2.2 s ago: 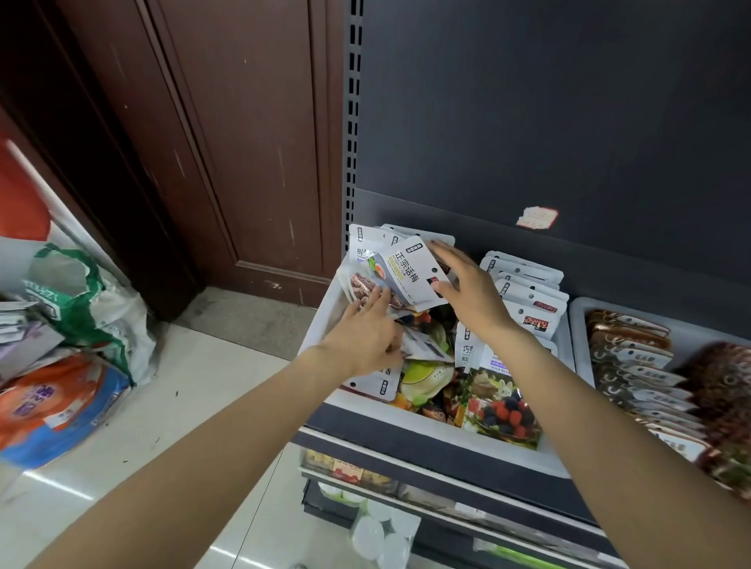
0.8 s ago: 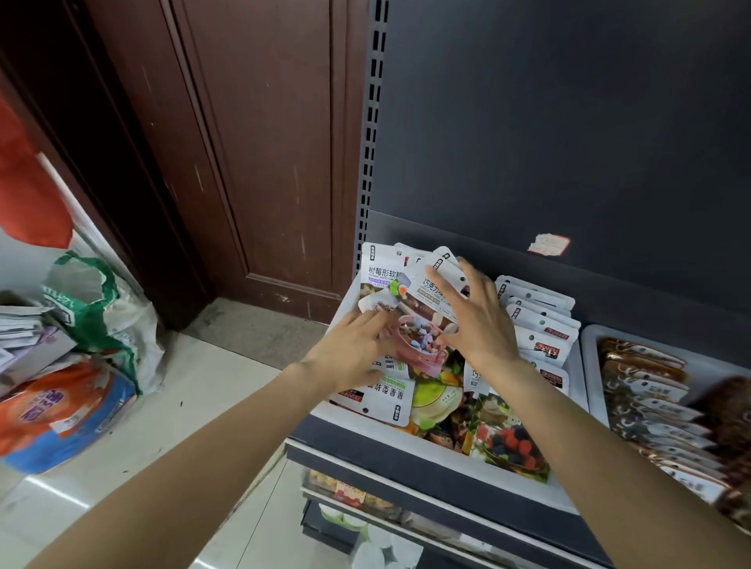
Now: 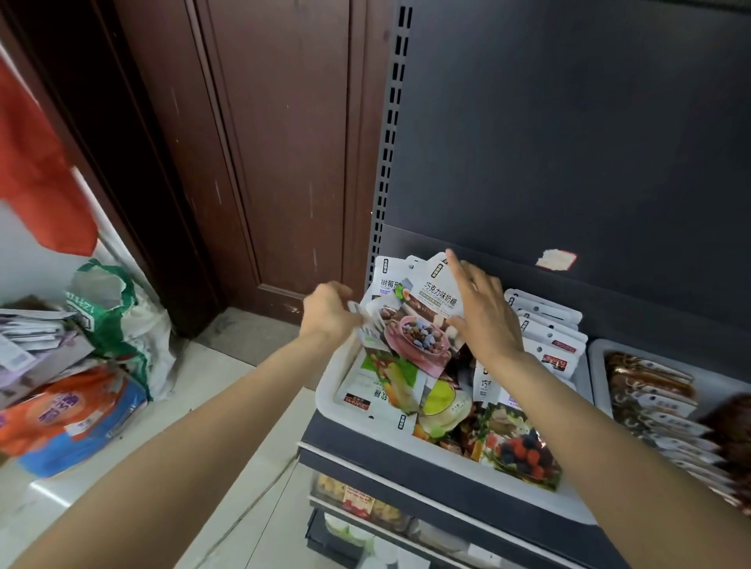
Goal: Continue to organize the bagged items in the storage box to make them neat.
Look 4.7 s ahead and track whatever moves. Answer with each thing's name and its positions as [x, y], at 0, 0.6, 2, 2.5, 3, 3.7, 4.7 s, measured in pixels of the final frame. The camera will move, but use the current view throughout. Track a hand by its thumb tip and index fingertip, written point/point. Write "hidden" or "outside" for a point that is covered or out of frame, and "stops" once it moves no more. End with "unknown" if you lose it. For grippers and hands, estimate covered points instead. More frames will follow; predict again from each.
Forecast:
chocolate candy pouch with pink cup picture: [429, 317] [442, 279] hidden hidden hidden hidden hidden
star candy pouch with green cup picture: [390, 364] [417, 330] [428, 333] [429, 331] [429, 334] [449, 328] [455, 322]
star candy pouch with green cup picture: [375, 397] [375, 397] [392, 393] [390, 392] [391, 379] [415, 325] [386, 336]
chocolate candy pouch with pink cup picture: hidden hidden hidden hidden [383, 398] [383, 398] [407, 307]
left hand: [363, 317]/[349, 295] [412, 295]/[412, 287] [384, 416]/[413, 361] [417, 418]/[427, 387] [414, 386]/[399, 384] [392, 342]/[410, 307] [385, 269]/[381, 270]
right hand: [452, 316]/[454, 248] [440, 293]/[448, 270] [452, 331]/[460, 274] [450, 332]/[458, 275] [451, 333]/[456, 276] [444, 312]/[457, 283] [453, 311]/[459, 277]

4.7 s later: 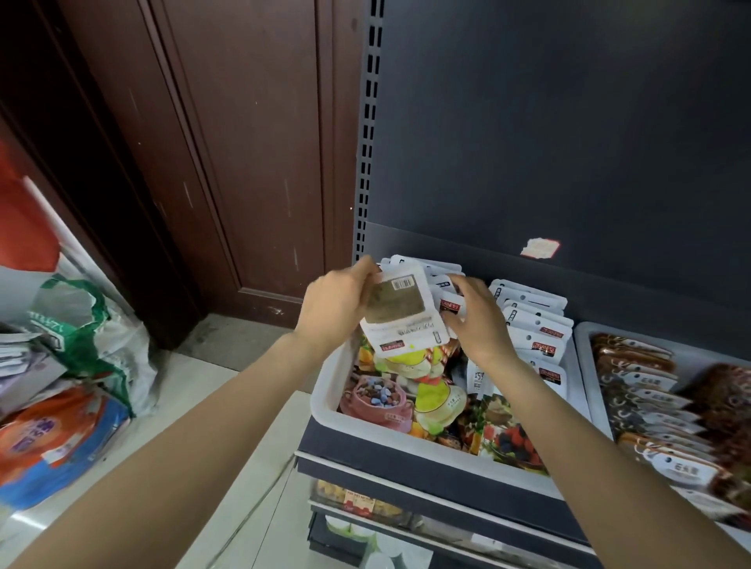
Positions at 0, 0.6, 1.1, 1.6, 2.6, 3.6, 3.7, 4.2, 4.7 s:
star candy pouch with green cup picture: [446, 317] [452, 318] [457, 324] [461, 330] hidden hidden hidden hidden hidden
star candy pouch with green cup picture: [405, 351] [405, 351] [405, 351] [424, 346] [434, 385] [441, 392] [441, 377] [439, 359] [431, 365]
chocolate candy pouch with pink cup picture: [401, 310] [425, 349] [430, 337] [378, 374] [396, 390] [406, 399] [402, 392] [392, 382] [383, 380]
white berry gummy pouch with purple label: hidden hidden hidden hidden [427, 321] [451, 319] [454, 319] [439, 295] [442, 306]
left hand: [373, 269]/[369, 270] [410, 325]/[417, 320] [408, 316]/[409, 294] [393, 346]/[420, 273] [384, 359]/[391, 334] [436, 314]/[419, 289] [430, 304]/[418, 279] [407, 341]/[417, 276] [379, 339]/[405, 294]
right hand: [443, 307]/[447, 272] [462, 348]/[470, 317] [463, 336]/[465, 319] [425, 335]/[468, 299] [430, 299]/[445, 305] [469, 301]/[473, 276] [469, 295]/[469, 290] [444, 289]/[460, 279] [452, 301]/[448, 302]

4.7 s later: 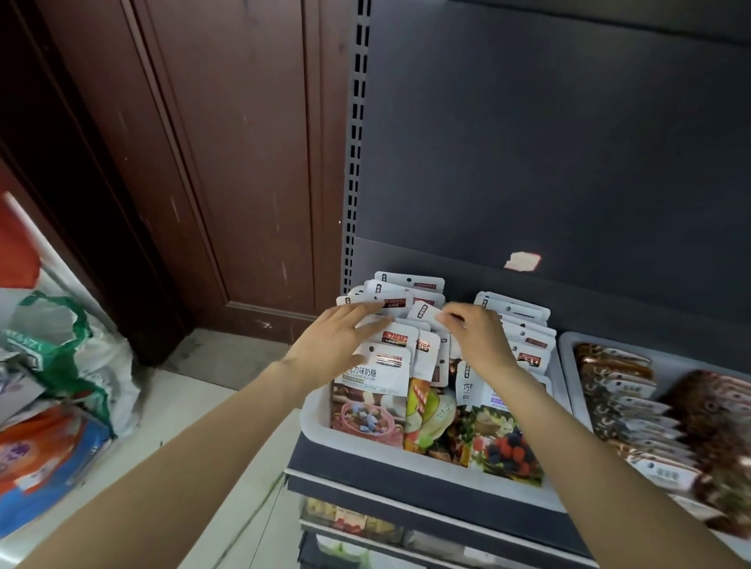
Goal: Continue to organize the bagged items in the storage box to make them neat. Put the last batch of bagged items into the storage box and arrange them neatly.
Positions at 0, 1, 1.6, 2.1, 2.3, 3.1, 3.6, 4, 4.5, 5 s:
white preserved plum pouch: [440, 358] [440, 358] [440, 358] [438, 361] [432, 355] [425, 379] [429, 349] [402, 325] [413, 318] [413, 321]
star candy pouch with green cup picture: [420, 378] [375, 383] [375, 383] [382, 386] [380, 389] [373, 393] stops
chocolate candy pouch with pink cup picture: [372, 394] [497, 418] [513, 423] [521, 419] stops
white berry gummy pouch with purple label: [429, 319] hidden [465, 346] [447, 330] [438, 318] [415, 331] [408, 321] hidden hidden hidden
left hand: [368, 353]/[394, 308] [506, 370]/[518, 358] [487, 428]/[494, 350] [365, 389]/[375, 311] [377, 378]/[379, 312] [368, 340]/[364, 335] [372, 305]/[391, 290] [362, 311]/[375, 298] [373, 365]/[379, 338] [367, 362]/[373, 334]
right hand: [439, 314]/[435, 315] [560, 366]/[539, 356] [506, 433]/[515, 358] [443, 371]/[456, 318] [452, 351]/[455, 309] [424, 364]/[426, 318] [443, 328]/[442, 309] [406, 307]/[399, 294] [425, 358]/[407, 299] [432, 348]/[403, 289]

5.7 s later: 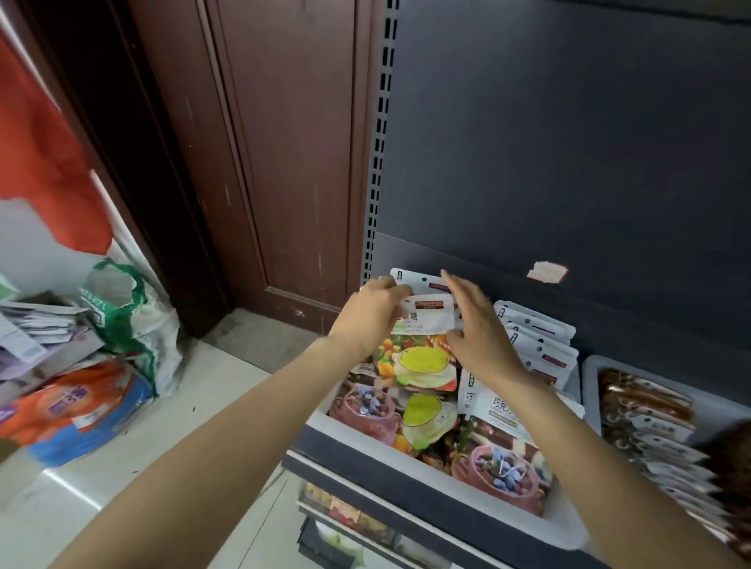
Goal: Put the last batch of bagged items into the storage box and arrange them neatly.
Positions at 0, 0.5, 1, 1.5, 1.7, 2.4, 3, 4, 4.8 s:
star candy pouch with green cup picture: [420, 343] [412, 357] [427, 346] [443, 346] [443, 346] [444, 345] [446, 345] [440, 341] hidden
chocolate candy pouch with pink cup picture: [367, 402] [367, 402] [371, 402] [372, 392] [369, 393] [364, 386] [366, 384] hidden [345, 336]
star candy pouch with green cup picture: [427, 418] [427, 418] [427, 418] [427, 418] [428, 415] [420, 402] [402, 393] [377, 362] [416, 377]
left hand: [398, 310]/[405, 300] [356, 375]/[367, 348] [372, 410]/[389, 351] [413, 454]/[393, 361] [423, 456]/[392, 359] [395, 406]/[392, 360] [378, 378]/[418, 348] [346, 339]/[356, 334] [344, 308]/[350, 310]
right hand: [446, 322]/[442, 266] [439, 373]/[400, 316] [424, 362]/[408, 302] [429, 372]/[422, 305] [434, 370]/[422, 305] [428, 371]/[422, 306] [431, 370]/[424, 304] [438, 367]/[433, 299] [436, 350]/[439, 328]

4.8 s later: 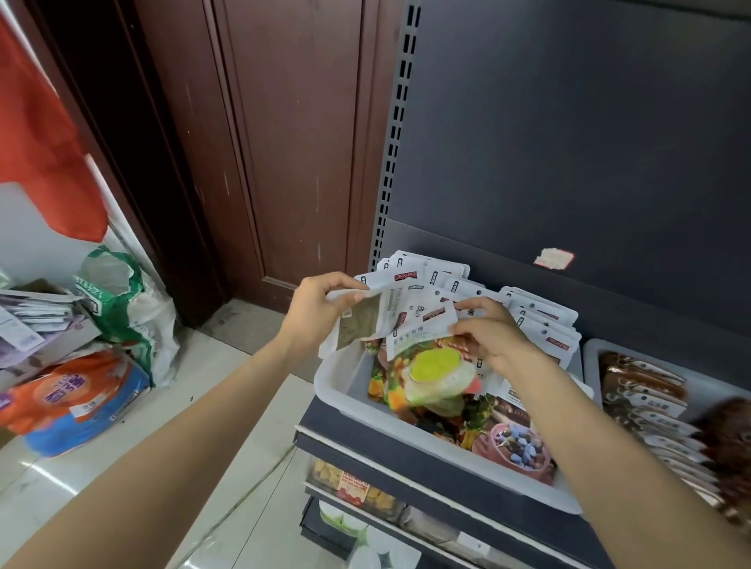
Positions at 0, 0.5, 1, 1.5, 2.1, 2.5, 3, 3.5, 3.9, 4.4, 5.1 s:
chocolate candy pouch with pink cup picture: [366, 317] [364, 303] [396, 297] [448, 364] [434, 368] [426, 353] [400, 337] [419, 340] [395, 337] stops
star candy pouch with green cup picture: [429, 358] [437, 341] [424, 362] [415, 345] [416, 377] [427, 364] [441, 348] [440, 357] [438, 347] [442, 336] [442, 336]
left hand: [362, 290]/[369, 292] [341, 270]/[349, 272] [376, 280]/[379, 281] [435, 349]/[445, 330] [414, 337]/[427, 288] [408, 380]/[430, 305] [381, 337]/[421, 301] [397, 354]/[449, 342] [410, 375]/[426, 315] [426, 416]/[449, 393] [413, 421]/[457, 400]
right hand: [448, 332]/[451, 311] [474, 328]/[476, 314] [450, 336]/[457, 304] [460, 329]/[464, 321] [438, 321]/[455, 290] [446, 309]/[459, 295] [440, 289]/[436, 282] [480, 382]/[498, 333] [479, 388]/[495, 339] [478, 396]/[499, 340] [476, 397]/[500, 341]

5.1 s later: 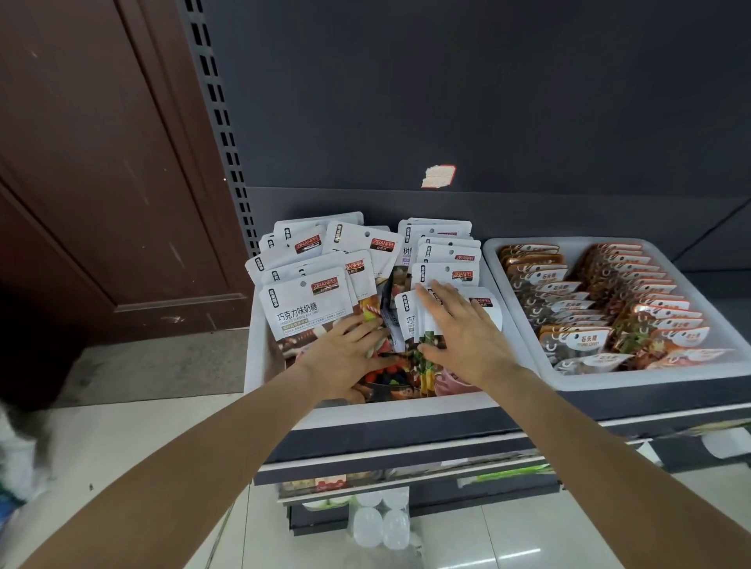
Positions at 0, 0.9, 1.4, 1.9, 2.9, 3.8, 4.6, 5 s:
chocolate candy pouch with pink cup picture: [315, 321] [284, 318] [277, 317] [281, 322] [268, 322] [269, 325] [301, 296] [290, 313]
star candy pouch with green cup picture: [361, 296] [322, 284] [315, 279] [318, 291] hidden hidden hidden hidden
raspberry candy pouch with berry picture: [385, 373] [381, 359] [380, 350] [368, 349] [382, 306] [410, 308] [362, 360] [344, 379]
raspberry candy pouch with berry picture: hidden hidden hidden [354, 373] [373, 355] [368, 373] [318, 341] [329, 328]
left hand: [368, 391]/[400, 350] [348, 361]/[373, 344] [362, 343]/[376, 325] [336, 366]/[341, 307] [360, 330]/[347, 264] [327, 342]/[330, 325] [296, 335]/[296, 321] [273, 296]/[289, 289]
right hand: [419, 341]/[420, 278] [421, 337]/[421, 279] [392, 375]/[389, 311] [406, 341]/[399, 317] [415, 337]/[387, 280] [426, 261]/[413, 258] [357, 305]/[358, 292] [356, 330]/[345, 290]

